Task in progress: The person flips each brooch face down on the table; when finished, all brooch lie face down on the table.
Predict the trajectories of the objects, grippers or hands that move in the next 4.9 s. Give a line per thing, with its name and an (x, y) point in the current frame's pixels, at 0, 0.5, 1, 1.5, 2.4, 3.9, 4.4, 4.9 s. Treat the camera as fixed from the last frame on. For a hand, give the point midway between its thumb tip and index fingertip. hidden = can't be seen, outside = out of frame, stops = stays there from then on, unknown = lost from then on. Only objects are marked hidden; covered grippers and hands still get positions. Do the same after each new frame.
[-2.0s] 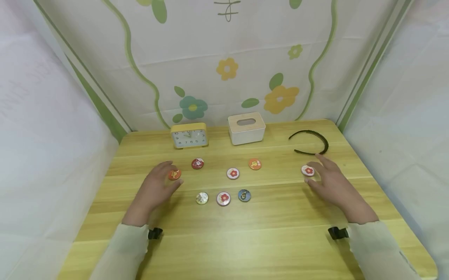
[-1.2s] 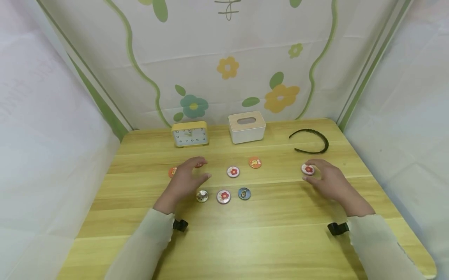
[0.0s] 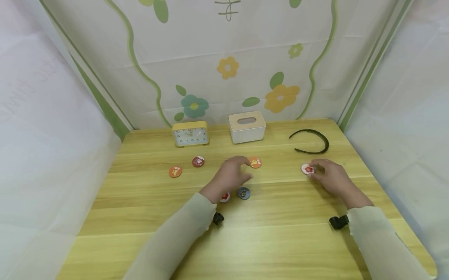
left hand: (252, 171) (261, 169) (268, 167) (276, 168) (287, 171) (304, 172) stops

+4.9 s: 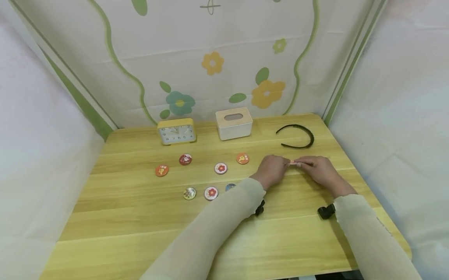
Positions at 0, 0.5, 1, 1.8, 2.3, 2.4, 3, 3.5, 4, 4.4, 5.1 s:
white brooch with red flower: (293, 163) (291, 163) (291, 165) (299, 170) stops
orange brooch: (242, 159) (242, 159) (242, 159) (242, 159) (242, 159) (242, 159) (242, 159) (242, 159) (244, 160) (246, 161) (270, 172)
left hand: (292, 166) (289, 164) (289, 162) (299, 172) (298, 174) (298, 174) (290, 166) (249, 156) (240, 160) (244, 161) (268, 173)
right hand: (298, 162) (297, 164) (297, 165) (304, 170) stops

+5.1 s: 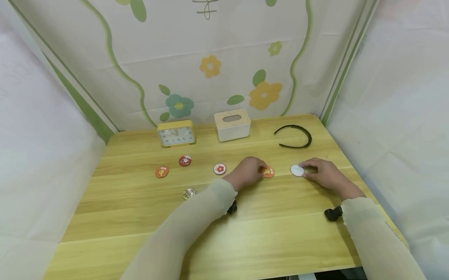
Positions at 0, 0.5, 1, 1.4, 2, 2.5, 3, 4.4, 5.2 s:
right hand: (303, 171) (303, 170) (283, 173) stops

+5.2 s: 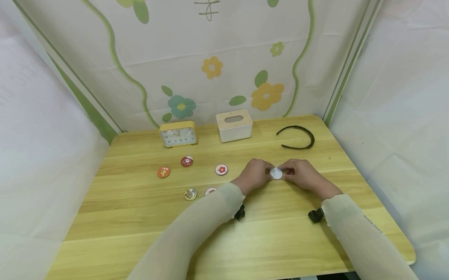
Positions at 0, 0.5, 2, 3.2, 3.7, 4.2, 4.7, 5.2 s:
blue brooch: hidden (233, 191) (236, 186) (253, 176) stops
left hand: (274, 174) (262, 171) (237, 189) (254, 177) (254, 177) (255, 176) (253, 172) (252, 173)
right hand: (282, 173) (281, 173) (281, 173) (270, 172) (257, 177) (258, 175) (259, 170) (259, 174)

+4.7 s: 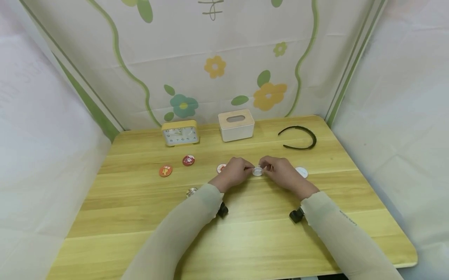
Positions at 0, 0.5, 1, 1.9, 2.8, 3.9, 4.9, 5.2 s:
white brooch with red flower: (222, 168) (222, 168) (222, 168) (222, 168) (222, 168) (233, 177) stops
left hand: (255, 171) (254, 172) (254, 174) (255, 176) (220, 166) (233, 179) stops
right hand: (261, 170) (261, 174) (260, 174) (259, 176) (260, 176) (260, 176) (239, 179) (238, 179)

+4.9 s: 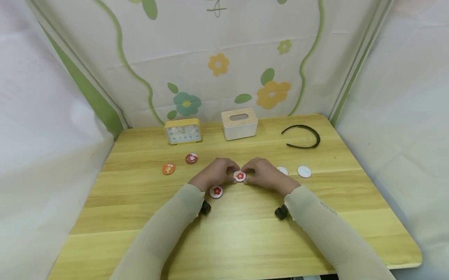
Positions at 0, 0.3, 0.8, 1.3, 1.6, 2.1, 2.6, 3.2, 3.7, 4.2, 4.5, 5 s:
white brooch with red flower: (216, 191) (216, 191) (216, 191) (216, 191) (216, 191) (216, 191) (216, 191) (216, 191) (216, 191) (216, 191) (217, 191) (221, 183)
left hand: (238, 177) (239, 177) (237, 173) (238, 170) (237, 169) (238, 175) (239, 176) (239, 176) (224, 179) (215, 192) (216, 193) (220, 185)

